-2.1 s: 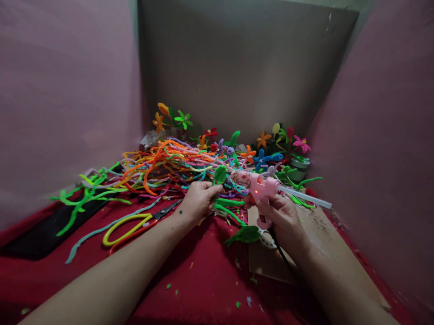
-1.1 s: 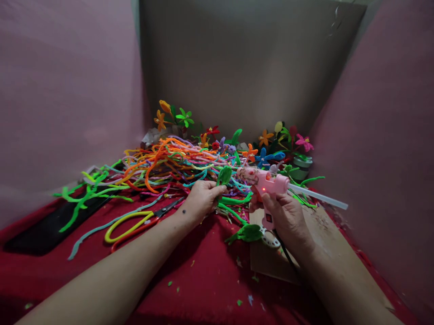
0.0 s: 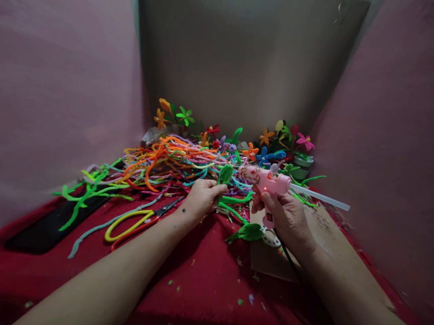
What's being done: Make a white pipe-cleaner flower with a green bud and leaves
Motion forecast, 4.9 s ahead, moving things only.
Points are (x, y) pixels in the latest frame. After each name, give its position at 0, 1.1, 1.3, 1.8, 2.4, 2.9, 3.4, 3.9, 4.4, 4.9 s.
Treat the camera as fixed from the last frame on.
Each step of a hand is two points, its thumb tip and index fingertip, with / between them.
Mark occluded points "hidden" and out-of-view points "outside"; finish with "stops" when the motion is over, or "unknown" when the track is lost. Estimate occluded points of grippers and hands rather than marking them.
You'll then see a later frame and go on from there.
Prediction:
pink hot glue gun: (269, 182) (266, 184) (266, 185) (265, 186) (263, 187) (262, 188) (261, 188) (266, 187) (262, 188) (266, 187)
left hand: (227, 186)/(225, 195) (227, 184)/(219, 192) (226, 184)/(220, 192) (227, 184)/(223, 191) (225, 183)/(220, 191) (224, 182)/(217, 191) (224, 182)/(218, 191) (225, 183)/(221, 190) (226, 182)/(216, 191) (227, 185)/(224, 191)
right hand: (262, 195)/(259, 209) (259, 195)/(258, 212) (259, 196)/(258, 212) (257, 197)/(259, 216) (255, 198)/(258, 217) (254, 199)/(258, 218) (253, 199)/(257, 220) (257, 198)/(258, 215) (255, 200)/(260, 219) (258, 199)/(257, 214)

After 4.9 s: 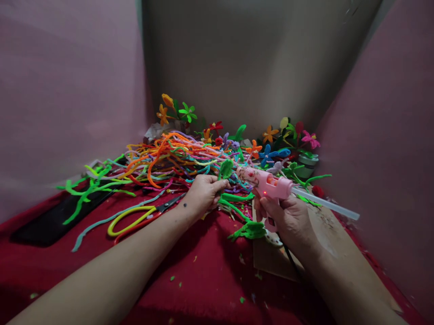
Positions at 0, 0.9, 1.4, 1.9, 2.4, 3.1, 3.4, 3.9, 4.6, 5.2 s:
pink hot glue gun: (271, 184) (271, 185) (272, 184) (273, 183) (270, 186) (268, 187) (269, 187) (266, 188) (266, 188) (262, 191)
left hand: (230, 182)/(227, 188) (232, 187)/(223, 197) (233, 186)/(225, 197) (232, 187)/(227, 196) (231, 187)/(221, 198) stops
right hand: (262, 197)/(261, 212) (261, 196)/(262, 213) (262, 196)/(259, 207) (261, 196)/(260, 208) (259, 198)/(261, 213) (257, 200)/(258, 211) (257, 201)/(256, 207) (255, 200)/(247, 194) (256, 200)/(252, 206) (254, 203)/(246, 191)

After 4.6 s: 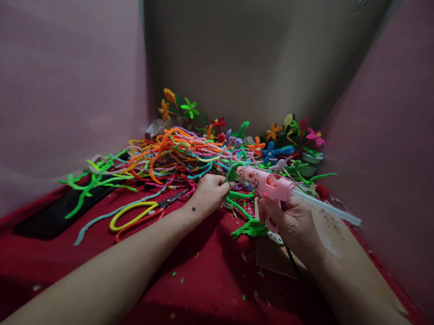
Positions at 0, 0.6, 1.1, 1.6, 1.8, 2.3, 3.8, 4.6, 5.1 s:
pink hot glue gun: (271, 185) (267, 188) (266, 188) (268, 188) (270, 189) (336, 204) (346, 236) stops
green pipe-cleaner leaf: (233, 173) (233, 170) (233, 169) (233, 171) (233, 172) (234, 169) (241, 173) (250, 175) (243, 175)
green pipe-cleaner leaf: (254, 228) (254, 228) (254, 228) (254, 228) (254, 228) (254, 228) (258, 219) (270, 186) (277, 186)
left hand: (234, 184)/(225, 196) (234, 182)/(224, 194) (235, 182)/(225, 193) (234, 183)/(224, 194) (234, 184)/(224, 194) (238, 181)/(228, 190) (245, 190)/(237, 198) (254, 195)/(258, 200) (247, 188)/(245, 195)
right hand: (260, 197)/(256, 204) (258, 200)/(249, 188) (257, 202)/(253, 206) (256, 199)/(250, 180) (258, 200)/(249, 190) (322, 217)/(320, 207) (270, 213)/(267, 219) (261, 197)/(262, 188) (276, 193)/(273, 184)

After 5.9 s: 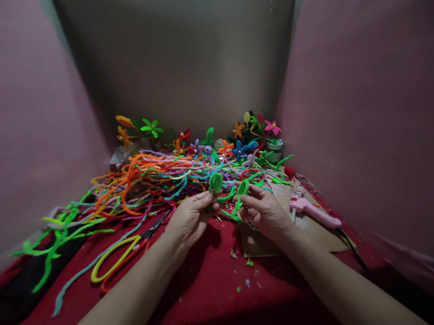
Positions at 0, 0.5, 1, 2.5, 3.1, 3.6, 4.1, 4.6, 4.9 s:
green pipe-cleaner leaf: (215, 183) (212, 178) (226, 190) (237, 191) (240, 193) (243, 192) (246, 190) stops
left hand: (216, 195)/(217, 195) (208, 189)/(201, 190) (222, 199)/(213, 198) (229, 207)/(232, 208) (228, 207)/(232, 201) (230, 207)/(237, 207) (233, 208)/(242, 203) (232, 209)/(243, 208) (230, 210)/(242, 206)
right hand: (241, 197)/(243, 190) (239, 200)/(241, 192) (232, 203)/(231, 191) (232, 205)/(231, 198) (230, 208)/(230, 204) (232, 207)/(231, 203) (236, 202)/(233, 199) (236, 203)/(231, 201) (237, 203)/(229, 203)

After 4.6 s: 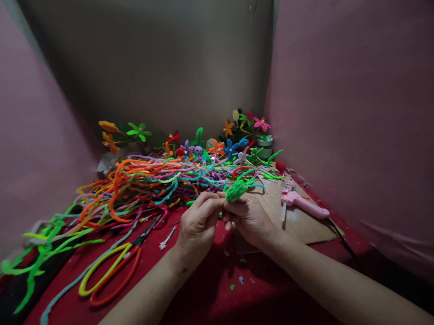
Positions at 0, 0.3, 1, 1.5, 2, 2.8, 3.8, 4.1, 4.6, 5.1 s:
green pipe-cleaner leaf: (235, 191) (235, 192) (215, 200) (212, 203) (212, 204) (208, 203) (208, 204) (209, 204) (209, 205) (210, 207)
green pipe-cleaner leaf: (236, 192) (236, 193) (219, 200) (214, 203) (214, 205) (209, 205) (210, 206) (210, 205) (210, 207) (211, 209)
left hand: (221, 208)/(232, 207) (219, 210)/(230, 205) (204, 209)/(200, 191) (209, 217)/(209, 201) (206, 212)/(210, 207) (203, 195)/(199, 201) (205, 197)/(200, 201) (204, 196)/(200, 199) (204, 199)/(202, 201) (204, 204)/(203, 202)
right hand: (223, 203)/(219, 201) (225, 202)/(218, 203) (219, 199)/(208, 203) (215, 205)/(203, 202) (214, 209)/(207, 215) (213, 208)/(219, 222) (213, 211)/(219, 222) (216, 206)/(221, 220) (216, 211)/(222, 220) (216, 215)/(223, 224)

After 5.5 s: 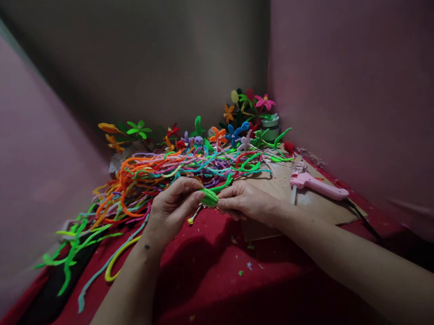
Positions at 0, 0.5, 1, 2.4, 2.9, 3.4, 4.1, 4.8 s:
green pipe-cleaner leaf: (210, 198) (208, 192) (188, 178) (203, 185) (202, 186) (204, 175) (212, 168) (201, 192)
green pipe-cleaner leaf: (211, 200) (210, 194) (189, 179) (205, 186) (203, 186) (206, 175) (214, 169) (202, 193)
left hand: (202, 196)/(202, 193) (200, 196)/(200, 189) (170, 186)/(160, 161) (193, 185)/(191, 183) (193, 184)/(192, 184) (177, 176)/(180, 178) (189, 183)/(189, 185) (195, 185)/(195, 182)
right hand: (216, 206)/(226, 214) (214, 198)/(213, 206) (204, 178)/(198, 187) (216, 188)/(214, 188) (216, 188)/(215, 192) (209, 185)/(214, 197) (219, 181)/(216, 188) (208, 201)/(217, 210)

